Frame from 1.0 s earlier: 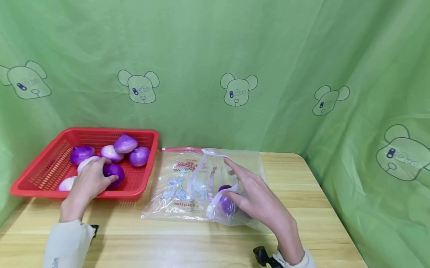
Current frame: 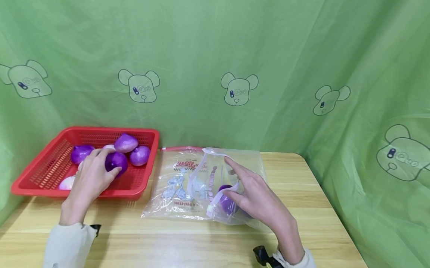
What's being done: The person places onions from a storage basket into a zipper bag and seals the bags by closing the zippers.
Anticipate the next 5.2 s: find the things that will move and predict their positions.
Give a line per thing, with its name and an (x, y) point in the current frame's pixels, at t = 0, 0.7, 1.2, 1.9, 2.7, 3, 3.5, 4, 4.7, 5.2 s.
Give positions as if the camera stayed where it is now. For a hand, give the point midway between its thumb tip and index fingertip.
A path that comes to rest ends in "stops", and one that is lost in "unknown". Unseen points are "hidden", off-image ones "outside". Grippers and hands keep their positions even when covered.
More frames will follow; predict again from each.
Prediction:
dark purple onion: (116, 164) (126, 160) (138, 161) (158, 169) (200, 184) (202, 183) (205, 188) (208, 188) (219, 184) (228, 183)
translucent bag with white zipper: (225, 187) (225, 186) (225, 187) (226, 187) (224, 189) (221, 191) (221, 192) (224, 188) (228, 189) (233, 191)
left hand: (130, 158) (139, 157) (151, 158) (172, 169) (213, 185) (216, 187) (220, 191) (212, 190) (213, 192) (216, 196)
right hand: (235, 174) (235, 174) (235, 174) (235, 174) (231, 179) (227, 182) (227, 182) (234, 176) (244, 169) (253, 173)

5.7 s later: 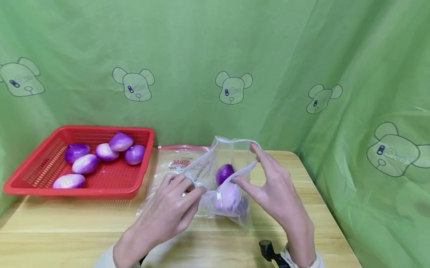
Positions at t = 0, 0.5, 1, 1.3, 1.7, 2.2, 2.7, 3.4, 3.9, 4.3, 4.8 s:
dark purple onion: (226, 176) (238, 177) (240, 175) (240, 175) (240, 175) (241, 175) (242, 176) hidden hidden hidden hidden
left hand: (212, 194) (209, 189) (201, 182) (193, 176) (175, 163) (151, 151) (142, 144) (139, 143) (134, 143) stops

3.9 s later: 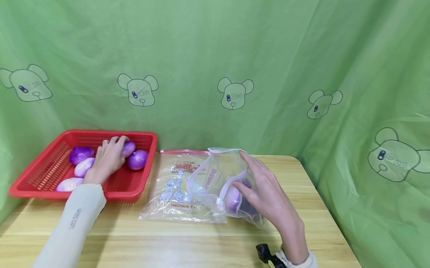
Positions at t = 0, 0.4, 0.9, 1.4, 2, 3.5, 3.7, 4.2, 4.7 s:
light purple onion: (124, 148) (121, 149) (121, 150) (124, 153) (138, 159) (185, 180) (190, 183) (198, 190) (215, 197)
translucent bag with white zipper: (227, 185) (227, 185) (227, 185) (227, 186) (225, 186) (223, 187) stops
left hand: (138, 147) (136, 147) (136, 148) (141, 151) (153, 158) (199, 182) (203, 184) (212, 192) (212, 195)

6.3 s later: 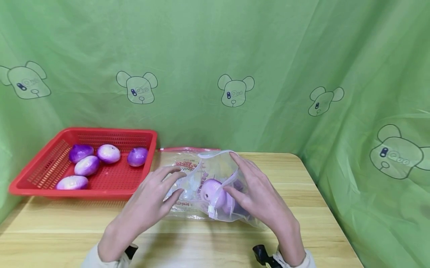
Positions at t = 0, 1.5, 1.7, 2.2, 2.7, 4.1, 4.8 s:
purple onion: (137, 156) (137, 156) (139, 157) (139, 158) (137, 164) (133, 165) (136, 157)
left hand: (196, 182) (150, 152) (151, 154) (152, 157) (150, 162) (145, 162) (149, 156)

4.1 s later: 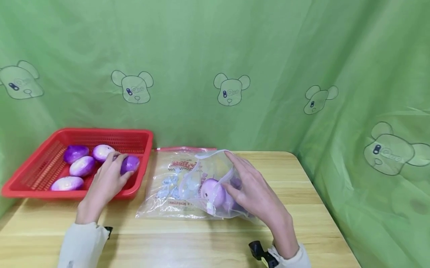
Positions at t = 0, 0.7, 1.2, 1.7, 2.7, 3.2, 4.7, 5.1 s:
light purple onion: (213, 192) (213, 192) (213, 192) (213, 192) (213, 192) hidden (214, 187) (211, 183)
purple onion: (129, 165) (132, 158) (141, 157) (149, 159) (185, 176) (197, 185) (226, 167) (225, 163)
translucent bag with white zipper: (219, 185) hidden hidden hidden (216, 186) (211, 191) (220, 178) (217, 174)
left hand: (141, 162) (145, 156) (154, 156) (162, 159) (196, 180) (206, 189) (210, 198) (208, 190)

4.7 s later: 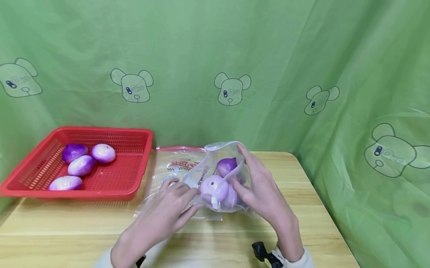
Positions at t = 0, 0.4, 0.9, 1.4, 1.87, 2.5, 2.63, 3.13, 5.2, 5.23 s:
light purple onion: (214, 188) (212, 183) (214, 184) (220, 189) (221, 192) (225, 187) stops
pale purple and white onion: (65, 184) (65, 184) (65, 184) (65, 184) (65, 184) (65, 184) (65, 184) (65, 184) (65, 174) (65, 174)
left hand: (210, 199) (208, 191) (213, 195) (202, 185) (176, 169) (153, 168) (146, 170) (122, 167) (84, 176) (85, 176)
right hand: (244, 162) (244, 162) (247, 171) (250, 160) stops

